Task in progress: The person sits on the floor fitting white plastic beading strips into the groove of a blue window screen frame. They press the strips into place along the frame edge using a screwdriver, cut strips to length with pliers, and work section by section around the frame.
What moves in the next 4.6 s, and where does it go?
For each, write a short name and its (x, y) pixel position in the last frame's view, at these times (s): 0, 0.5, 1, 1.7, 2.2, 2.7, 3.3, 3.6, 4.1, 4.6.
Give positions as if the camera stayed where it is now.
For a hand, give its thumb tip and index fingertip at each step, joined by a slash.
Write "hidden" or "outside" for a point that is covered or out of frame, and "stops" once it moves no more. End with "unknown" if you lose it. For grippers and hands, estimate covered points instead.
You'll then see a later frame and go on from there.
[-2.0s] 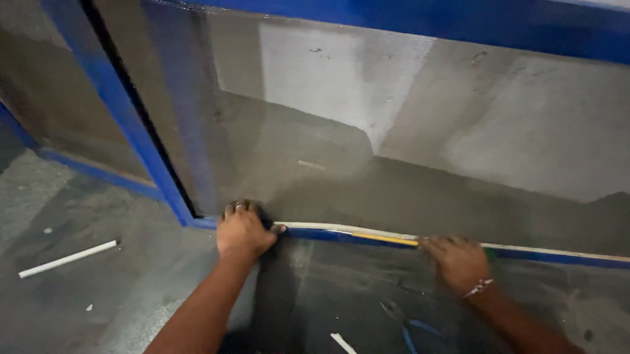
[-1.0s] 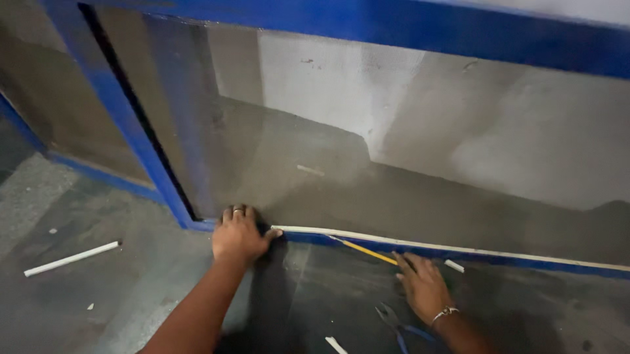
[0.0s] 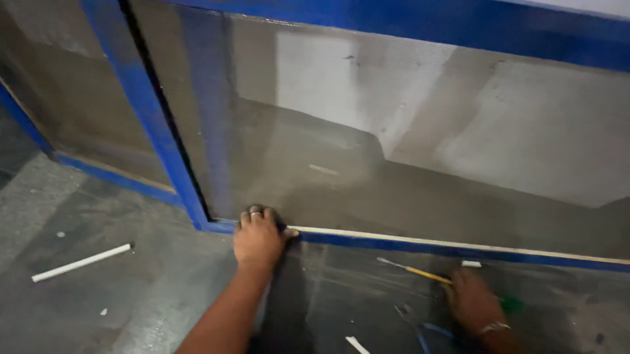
green-handled screwdriver with yellow shaft: (445, 280) (439, 257) (431, 244) (417, 252) (422, 264) (407, 259) (402, 251) (404, 243) (400, 255) (388, 254)
medium white beading strip: (349, 234) (365, 236) (357, 235) (358, 234) (366, 231) (363, 230) (364, 233) (358, 232) (359, 235) (355, 231)
left hand: (296, 231)/(267, 214) (294, 232)/(284, 225) (296, 233)/(286, 225) (299, 233)/(279, 222) (303, 234)/(275, 217) (300, 237)/(269, 218) (296, 237)/(270, 220) (289, 238)/(268, 212) (291, 239)/(274, 216) (292, 238)/(276, 214)
right hand: (445, 282)/(452, 271) (451, 268)/(432, 247) (447, 249)/(433, 247) (437, 256)/(432, 249) (430, 290)/(412, 264) (409, 275)/(394, 256) (399, 265)/(391, 249) (402, 258)/(394, 247) (390, 258)/(384, 243) (381, 255)/(374, 243)

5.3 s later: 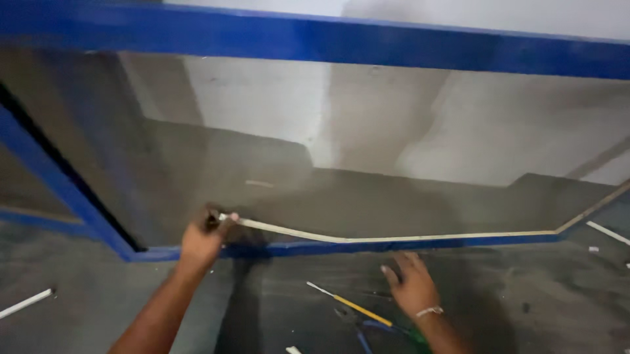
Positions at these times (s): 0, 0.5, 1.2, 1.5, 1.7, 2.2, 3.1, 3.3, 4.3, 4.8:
green-handled screwdriver with yellow shaft: (372, 315) (372, 315) (372, 315) (372, 315) (372, 315) (356, 324) (358, 214) (369, 217) (414, 239) (399, 226)
blue-handled pliers: (360, 325) (360, 325) (360, 325) (360, 325) (360, 325) (360, 325) (358, 336) (357, 337) (450, 209) (444, 283)
medium white beading strip: (282, 230) (297, 241) (416, 264) (475, 246) (549, 265) stops
left hand: (241, 216)/(233, 215) (355, 221)/(351, 220) (264, 251)/(251, 235) (226, 261)/(207, 246) (184, 254)/(159, 244) (354, 296)/(351, 277) (336, 182)/(328, 200) (335, 187)/(330, 205) (395, 212)/(397, 207) (377, 220)/(367, 204)
right hand: (384, 272)/(391, 258) (289, 248)/(295, 229) (402, 252)/(398, 257) (452, 247)/(449, 258) (437, 308)/(451, 301) (393, 292)/(385, 267) outside/(364, 320) outside/(363, 320) (459, 227)/(446, 187) (451, 298)/(460, 283)

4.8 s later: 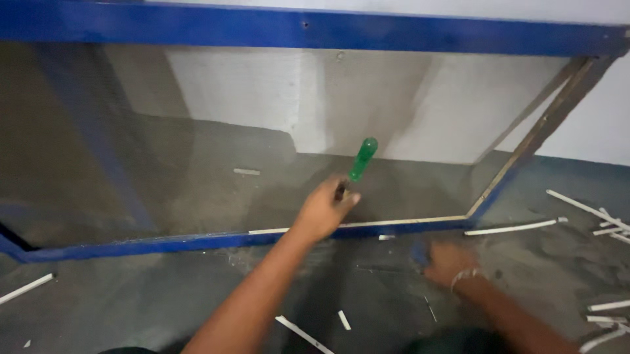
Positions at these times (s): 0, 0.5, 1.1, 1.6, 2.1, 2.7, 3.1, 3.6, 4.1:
green-handled screwdriver with yellow shaft: (351, 181) (353, 193) (393, 287) (390, 278) (383, 245) (376, 251) (377, 241) (359, 257) (351, 260)
blue-handled pliers: (421, 256) (409, 283) stops
left hand: (355, 198)/(347, 185) (262, 243)/(241, 224) (262, 247)/(240, 219) (257, 251)/(241, 230) (255, 252)/(235, 230) (264, 240)/(240, 223) (283, 237)/(271, 221) (270, 236)/(268, 220) (273, 241)/(276, 223)
right hand: (432, 271)/(440, 258) (352, 146)/(350, 147) (407, 314)/(390, 286) (396, 282)/(397, 288) (385, 250)/(396, 256) (381, 255)/(384, 248) (382, 245)/(387, 240) (360, 260)/(365, 250) (363, 260)/(350, 234)

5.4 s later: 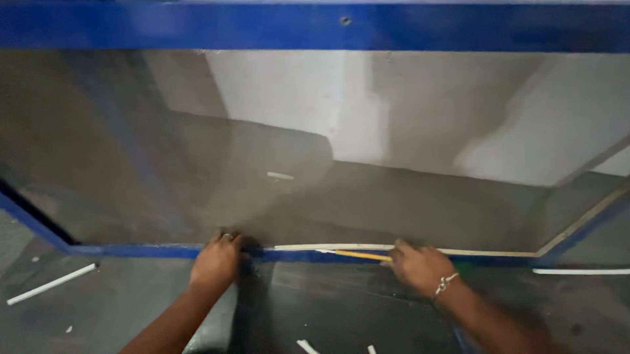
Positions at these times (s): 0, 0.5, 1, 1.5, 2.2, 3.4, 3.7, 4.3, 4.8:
green-handled screwdriver with yellow shaft: (389, 259) (378, 259) (349, 263) (464, 253) (540, 246) (497, 299) (467, 266) (442, 209) (459, 212)
blue-handled pliers: (462, 327) (462, 327) (462, 327) (462, 327) (462, 327) (462, 327) (462, 327) (452, 323) (450, 317)
long white beading strip: (379, 247) (379, 247) (379, 247) (376, 249) (627, 133) (278, 301) (273, 297) stops
left hand: (241, 254)/(240, 238) (252, 259)/(248, 238) (251, 251)/(247, 238) (281, 258)/(273, 243) (628, 180)/(597, 138) (350, 293)/(332, 267) (508, 299)/(493, 253) (476, 179)/(465, 186) (506, 188)/(485, 197)
right hand: (387, 266)/(396, 256) (364, 263)/(381, 257) (330, 266)/(355, 267) (446, 254)/(460, 258) (523, 239)/(520, 242) (526, 287)/(506, 271) (477, 281)/(453, 272) (440, 335)/(450, 295) (452, 346)/(463, 303)

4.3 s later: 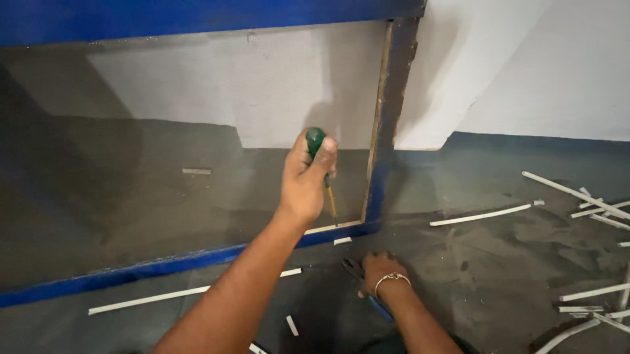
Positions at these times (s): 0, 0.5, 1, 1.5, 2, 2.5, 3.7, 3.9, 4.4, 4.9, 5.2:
green-handled screwdriver with yellow shaft: (325, 177) (344, 178) (365, 193) (377, 189) (373, 173) (357, 168) (386, 291) (377, 282) (392, 275) stops
blue-handled pliers: (367, 284) (367, 279) (441, 223) (488, 197) (476, 99) (446, 269) (443, 288) stops
short white beading strip: (333, 226) (333, 226) (333, 226) (333, 226) (333, 226) (333, 226) (333, 226) (333, 226) (331, 217) (333, 223) (368, 174)
left hand: (331, 142)/(333, 152) (364, 148)/(356, 160) (391, 197)/(375, 203) (396, 202)/(397, 178) (393, 185)/(386, 171) (327, 229)/(318, 204) (303, 252)/(290, 220) (302, 252)/(288, 222) (316, 228)/(301, 230) (306, 226)/(296, 242) (347, 171)/(337, 163)
right hand: (361, 297)/(370, 260) (373, 305)/(381, 266) (433, 236)/(446, 214) (448, 178)/(467, 157) (433, 140)/(435, 116) (444, 274)/(462, 262) (411, 304)/(413, 285) (388, 304)/(383, 280) (412, 228)/(419, 220) (365, 207)/(385, 196) (363, 207)/(383, 196)

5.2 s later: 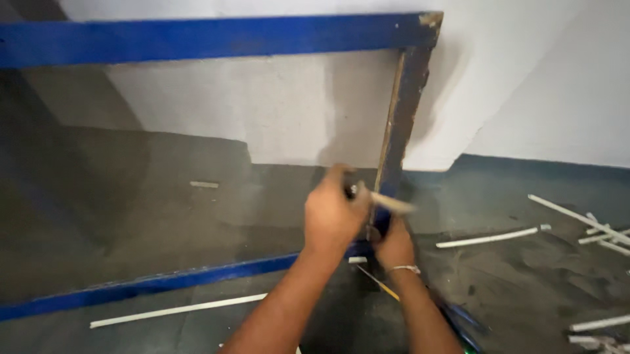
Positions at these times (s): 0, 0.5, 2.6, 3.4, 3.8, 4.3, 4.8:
green-handled screwdriver with yellow shaft: (396, 296) (396, 296) (396, 296) (444, 306) (362, 278) (243, 334) (174, 320)
blue-handled pliers: (456, 317) (456, 317) (456, 317) (458, 302) (392, 302) (412, 281) (387, 278)
blue window screen frame: (177, 162) (163, 176) (301, 93) (298, 132) stops
short white beading strip: (382, 200) hidden outside stops
left hand: (356, 191)/(346, 183) (166, 289)/(158, 289) (87, 35)/outside (406, 348)/(386, 302) (360, 342)/(349, 299) outside/(198, 344) (147, 298)/(155, 297)
right hand: (369, 226)/(389, 214) (232, 115)/(241, 65) (493, 160)/(496, 151) (426, 310)/(434, 291) (348, 300)/(351, 283) (400, 269)/(400, 255) (379, 268)/(381, 261)

